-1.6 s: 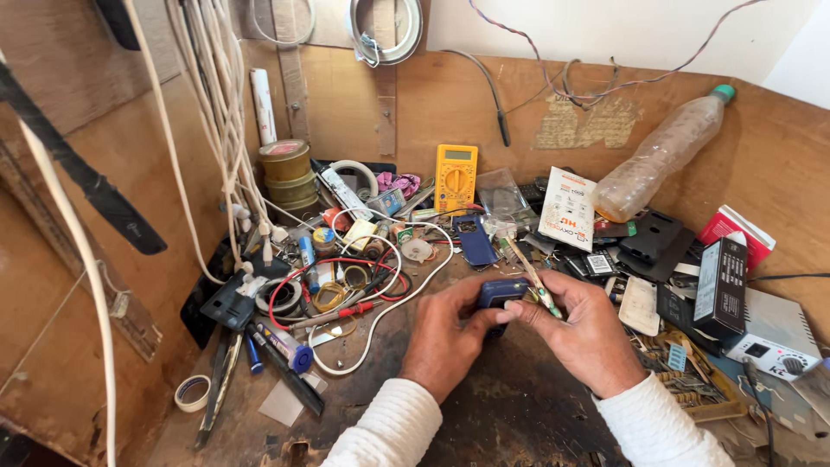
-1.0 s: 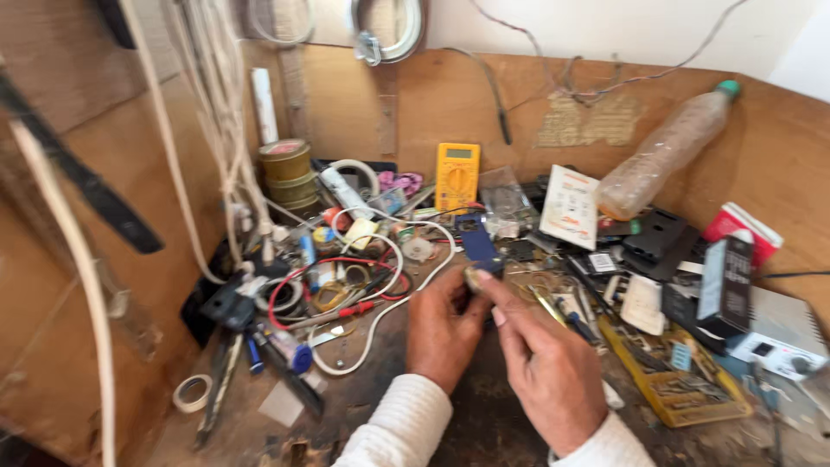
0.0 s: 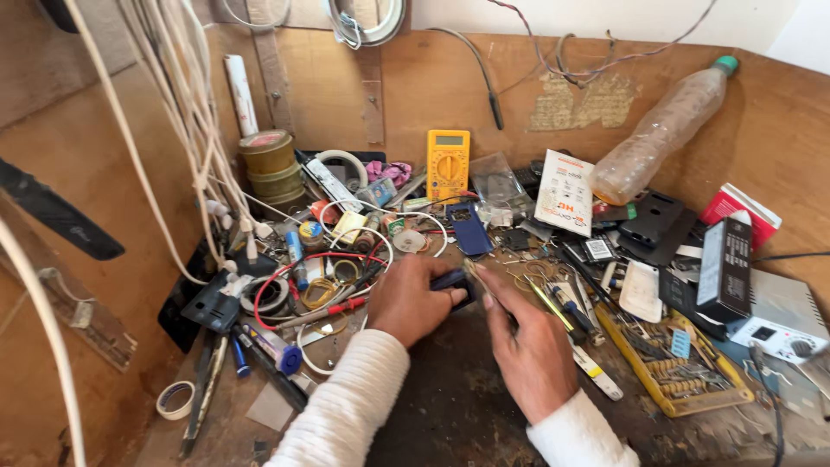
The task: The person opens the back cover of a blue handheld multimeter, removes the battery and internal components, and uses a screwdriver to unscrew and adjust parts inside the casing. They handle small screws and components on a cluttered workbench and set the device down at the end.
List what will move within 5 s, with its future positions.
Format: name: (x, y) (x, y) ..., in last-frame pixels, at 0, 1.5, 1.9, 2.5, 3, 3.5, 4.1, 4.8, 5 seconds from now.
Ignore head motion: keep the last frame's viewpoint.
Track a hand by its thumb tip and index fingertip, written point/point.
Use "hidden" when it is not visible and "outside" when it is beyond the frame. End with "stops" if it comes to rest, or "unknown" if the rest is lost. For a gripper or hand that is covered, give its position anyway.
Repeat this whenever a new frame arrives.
dark blue mobile phone body: (453, 285) (439, 322) (443, 308) (441, 318) (444, 325) (445, 328) (435, 303) (432, 306) (429, 316)
old cleaning toothbrush: (493, 297) (483, 294) (528, 318) (502, 297) (510, 304) (503, 301) (470, 322) (456, 345) (479, 295)
left hand: (458, 298)/(449, 278) (455, 298)/(464, 285) (451, 277)/(466, 264) (452, 276)/(466, 282) (462, 286)/(465, 285) (463, 286)/(468, 287) (431, 261)/(442, 279) (438, 265)/(448, 285) (435, 273)/(444, 294)
right hand: (491, 304)/(483, 272) (483, 296)/(474, 270) (522, 323)/(514, 285) (504, 305)/(491, 273) (505, 315)/(498, 279) (501, 312)/(493, 280) (472, 331)/(456, 293) (462, 336)/(437, 300) (477, 313)/(462, 281)

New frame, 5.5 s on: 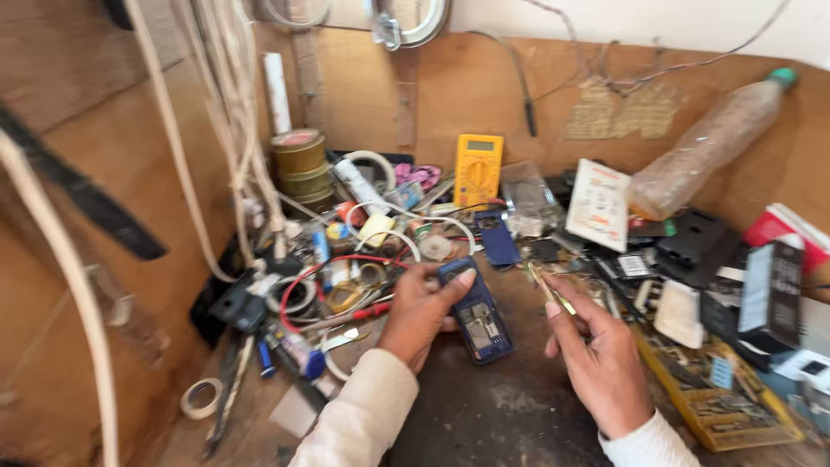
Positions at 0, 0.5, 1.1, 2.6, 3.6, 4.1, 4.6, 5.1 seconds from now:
dark blue mobile phone body: (476, 311) (489, 283) (490, 286) (495, 286) (504, 302) (505, 303) (499, 296) (495, 295)
old cleaning toothbrush: (559, 298) (533, 288) (529, 291) (528, 289) (544, 276) (558, 276) (556, 277) (524, 285)
left hand: (464, 279)/(454, 271) (507, 287)/(506, 266) (506, 291)/(503, 284) (510, 288)/(507, 274) (502, 302)/(503, 283) (503, 295)/(502, 286) (490, 295)/(496, 283) (487, 296)/(484, 271)
right hand: (551, 312)/(548, 281) (531, 303)/(528, 262) (522, 302)/(513, 259) (520, 308)/(510, 266) (519, 306)/(523, 285) (522, 306)/(532, 287) (518, 308)/(527, 291) (511, 313)/(526, 288)

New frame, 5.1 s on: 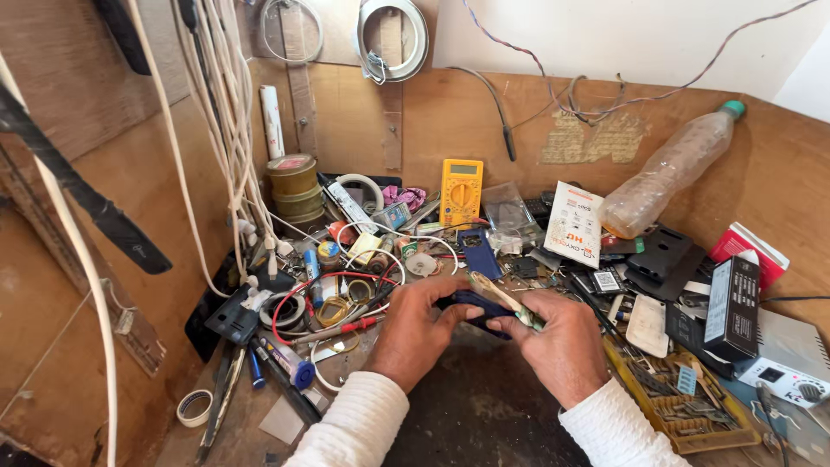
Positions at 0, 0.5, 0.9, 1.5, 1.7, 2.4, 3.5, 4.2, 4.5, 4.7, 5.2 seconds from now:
old cleaning toothbrush: (507, 301) (492, 300) (540, 312) (512, 322) (470, 339) (531, 329) (508, 326) (483, 310) (507, 301) (514, 307) (486, 302)
left hand: (471, 311)/(469, 287) (466, 327)/(467, 310) (469, 331)/(461, 286) (471, 331)/(451, 281) (466, 325)/(456, 278) (470, 327)/(451, 283) (469, 331)/(458, 306) (474, 317)/(475, 304) (475, 318)/(472, 298) (476, 311)/(476, 290) (455, 287)/(453, 275)
right hand: (495, 327)/(509, 304) (481, 325)/(487, 305) (541, 325)/(536, 301) (500, 331)/(497, 310) (487, 336)/(486, 315) (509, 335)/(507, 322) (508, 333)/(505, 310) (482, 323)/(468, 291) (508, 305)/(504, 280) (506, 318)/(512, 301) (476, 315)/(488, 323)

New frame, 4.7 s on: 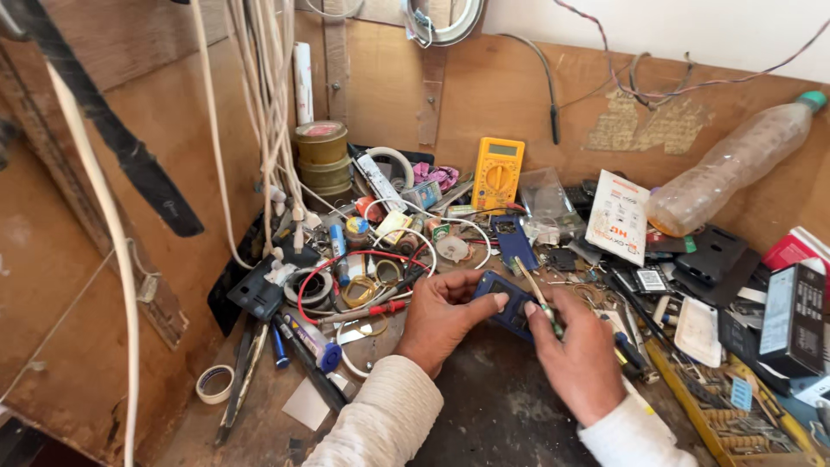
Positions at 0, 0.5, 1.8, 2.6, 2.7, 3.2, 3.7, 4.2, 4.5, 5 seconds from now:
dark blue mobile phone body: (512, 307) (488, 295) (498, 307) (497, 304) (495, 303) (492, 309) (492, 331) (492, 336) (494, 333) (503, 316)
old cleaning toothbrush: (541, 300) (511, 293) (504, 279) (532, 290) (558, 313) (581, 317) (532, 319) (528, 320) (532, 314) (536, 315)
left hand: (503, 301)/(502, 280) (481, 275)/(478, 261) (495, 286)/(498, 269) (494, 288)/(491, 260) (490, 290)/(487, 262) (499, 297)/(488, 277) (512, 320)/(505, 306) (517, 324)/(510, 307) (515, 323)/(501, 308) (509, 331)/(502, 302)
right hand: (532, 310)/(538, 293) (501, 305)/(511, 314) (508, 284)/(495, 257) (529, 287)/(525, 264) (556, 320)/(555, 292) (582, 327)/(583, 296) (535, 323)/(528, 296) (534, 323)/(518, 285) (532, 322)/(523, 292) (536, 324)/(529, 289)

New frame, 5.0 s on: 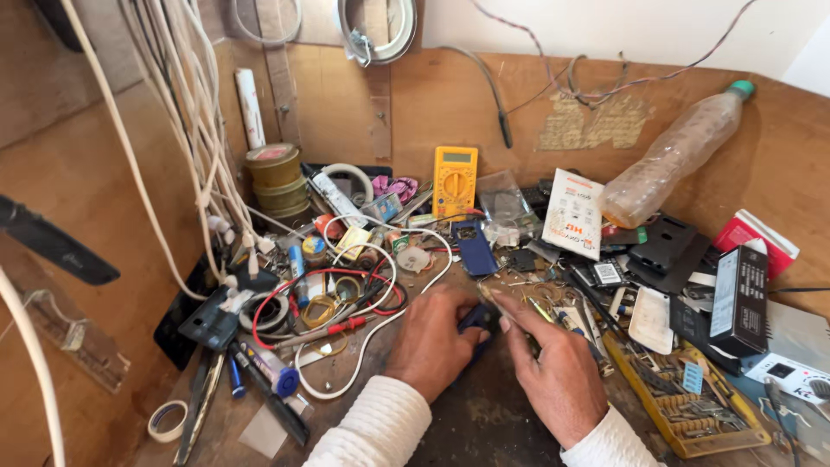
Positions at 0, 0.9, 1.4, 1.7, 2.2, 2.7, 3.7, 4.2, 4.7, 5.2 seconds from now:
old cleaning toothbrush: (506, 317) (482, 335) (518, 321) (513, 323) (485, 334) (487, 334) (472, 354) (494, 339) (484, 342) (500, 340)
left hand: (482, 334)/(473, 307) (465, 342)/(458, 319) (467, 341)/(442, 292) (466, 343)/(443, 292) (464, 343)/(446, 291) (464, 342)/(448, 293) (463, 342)/(444, 295) (459, 352)/(448, 292) (463, 354)/(433, 285) (462, 355)/(443, 295)
right hand: (506, 325)/(497, 291) (486, 343)/(478, 300) (502, 336)/(498, 313) (498, 337)/(488, 306) (490, 337)/(480, 308) (501, 346)/(494, 317) (478, 355)/(468, 318) (493, 351)/(492, 318) (479, 353)/(472, 316) (500, 349)/(496, 314)

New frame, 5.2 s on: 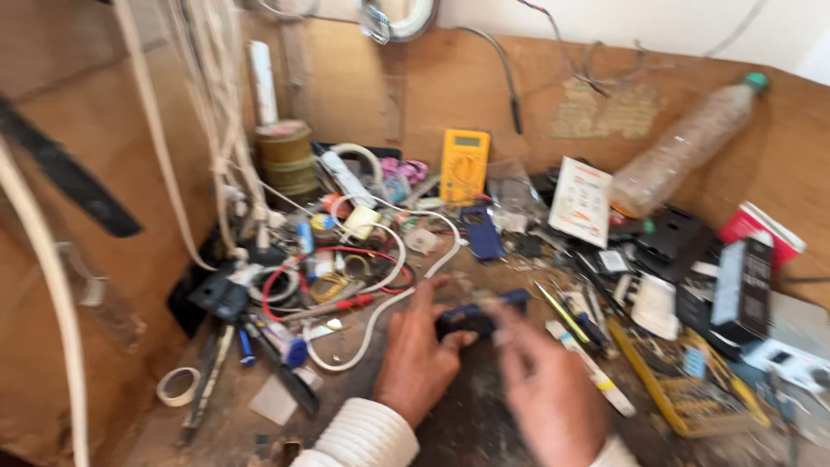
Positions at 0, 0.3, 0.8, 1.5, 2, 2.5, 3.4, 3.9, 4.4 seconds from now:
dark blue mobile phone body: (480, 317) (473, 320) (478, 319) (473, 321) (475, 319) (476, 313) (487, 286) (475, 265) (475, 270)
old cleaning toothbrush: (503, 324) (526, 320) (536, 320) (529, 322) (526, 318) (545, 318) (541, 286) (513, 281) (517, 278)
left hand: (465, 339)/(447, 279) (466, 338)/(446, 278) (464, 334)/(454, 301) (467, 333)/(460, 310) (469, 331)/(461, 307) (460, 312)/(452, 298) (487, 297)/(501, 269) (481, 271)/(471, 262) (482, 274)/(476, 263)
right hand: (503, 333)/(500, 299) (521, 336)/(516, 305) (513, 323)/(508, 296) (522, 336)/(519, 305) (520, 324)/(518, 295) (539, 323)/(543, 294) (539, 305)/(543, 268) (505, 290)/(504, 258) (518, 287)/(518, 255)

